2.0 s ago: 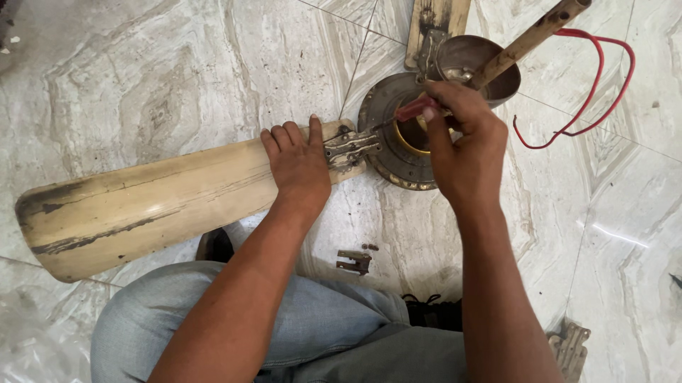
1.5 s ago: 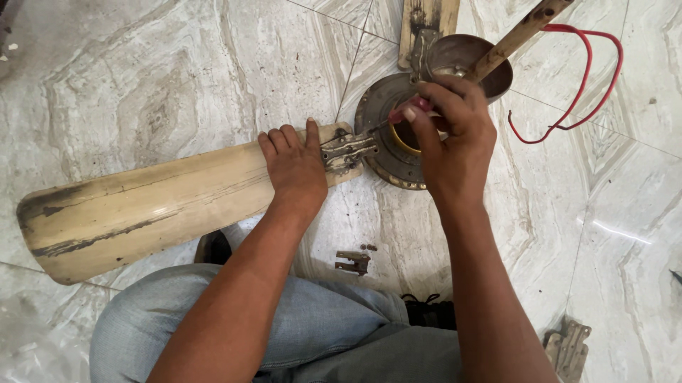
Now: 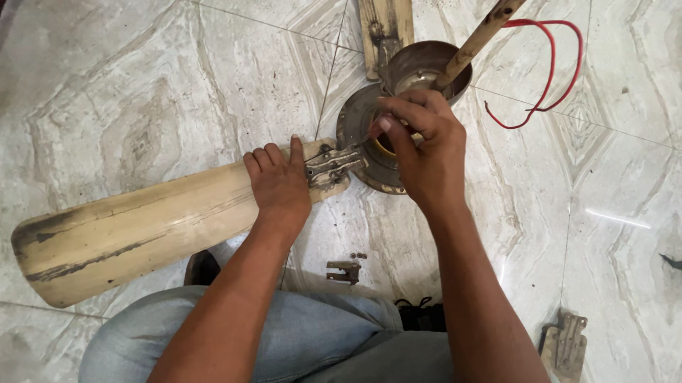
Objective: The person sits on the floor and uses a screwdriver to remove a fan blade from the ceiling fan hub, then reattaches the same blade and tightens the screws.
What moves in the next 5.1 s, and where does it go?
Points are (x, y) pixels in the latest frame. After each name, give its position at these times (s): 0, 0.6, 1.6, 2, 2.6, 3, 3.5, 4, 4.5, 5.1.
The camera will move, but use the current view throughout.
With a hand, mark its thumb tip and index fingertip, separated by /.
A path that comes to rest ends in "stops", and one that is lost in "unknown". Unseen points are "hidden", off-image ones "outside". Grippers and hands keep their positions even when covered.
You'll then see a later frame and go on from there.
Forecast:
red-handled screwdriver: (376, 131) (384, 128) (387, 137) (394, 168) (390, 157) (366, 136) (355, 139) (369, 136) (361, 130) (368, 132)
worn cream fan blade with metal bracket: (179, 218) (183, 215) (196, 208) (193, 207) (180, 212) stops
ceiling fan hub with downrod and red wires: (395, 132) (400, 128) (400, 115) (404, 121) (398, 126) (392, 127) stops
left hand: (294, 181)/(293, 136) (295, 183)/(294, 137) (305, 185)/(311, 144) (302, 186)/(310, 143) (289, 183)/(294, 139) (289, 181)/(288, 135) stops
right hand: (384, 123)/(380, 104) (392, 120)/(394, 96) (397, 131)/(386, 105) (391, 168)/(396, 145) (384, 158)/(396, 138) (358, 134)/(369, 105) (359, 128)/(360, 101) (379, 129)/(380, 99) (377, 124)/(373, 105) (379, 127)/(380, 107)

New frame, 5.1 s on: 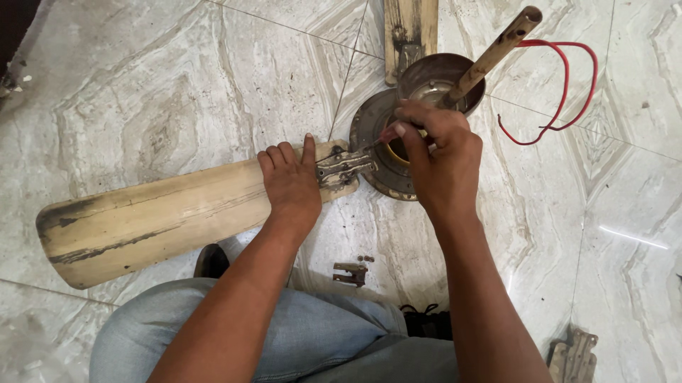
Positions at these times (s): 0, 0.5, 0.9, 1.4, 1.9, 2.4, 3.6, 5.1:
red-handled screwdriver: (387, 135) (385, 134) (389, 138) (387, 135) (389, 136) (388, 139) (426, 208) (421, 247)
right hand: (398, 131)/(400, 111) (400, 129)/(398, 103) (397, 130)/(395, 108) (397, 133)/(389, 108) (407, 137)/(393, 111) (401, 138)/(391, 106) (444, 199)/(433, 181) (363, 149)/(371, 151)

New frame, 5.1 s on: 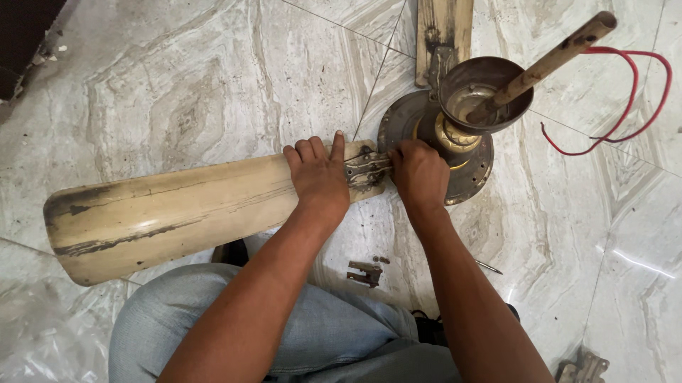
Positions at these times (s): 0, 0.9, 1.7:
right hand: (391, 152)/(399, 154) (393, 154)/(400, 151) (446, 176)/(443, 173)

